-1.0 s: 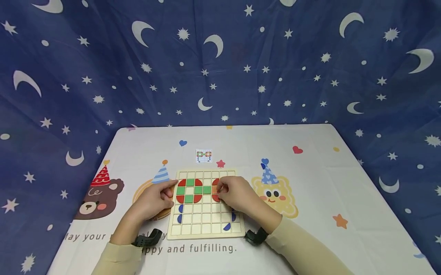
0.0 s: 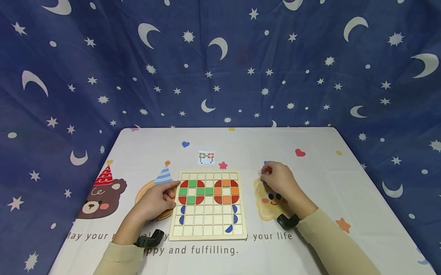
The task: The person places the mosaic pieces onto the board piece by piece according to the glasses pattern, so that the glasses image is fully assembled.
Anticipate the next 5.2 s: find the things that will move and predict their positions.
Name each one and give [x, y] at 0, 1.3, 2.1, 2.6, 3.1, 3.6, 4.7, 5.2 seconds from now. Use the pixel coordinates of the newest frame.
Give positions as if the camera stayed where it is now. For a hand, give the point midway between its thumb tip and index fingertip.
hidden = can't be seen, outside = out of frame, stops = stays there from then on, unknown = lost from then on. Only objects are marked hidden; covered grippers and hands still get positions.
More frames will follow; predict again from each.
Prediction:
blue semicircle mosaic piece: hidden [264, 169] [254, 176] [242, 187] [224, 205] [198, 218] [187, 228] [186, 230]
right hand: [261, 175] [264, 172] [255, 178] [241, 189] [223, 208] [198, 220] [189, 231] [189, 231]

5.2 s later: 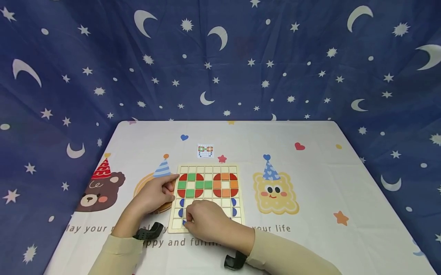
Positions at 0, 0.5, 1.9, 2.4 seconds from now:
right hand: [188, 224] [189, 222] [189, 221] [195, 202]

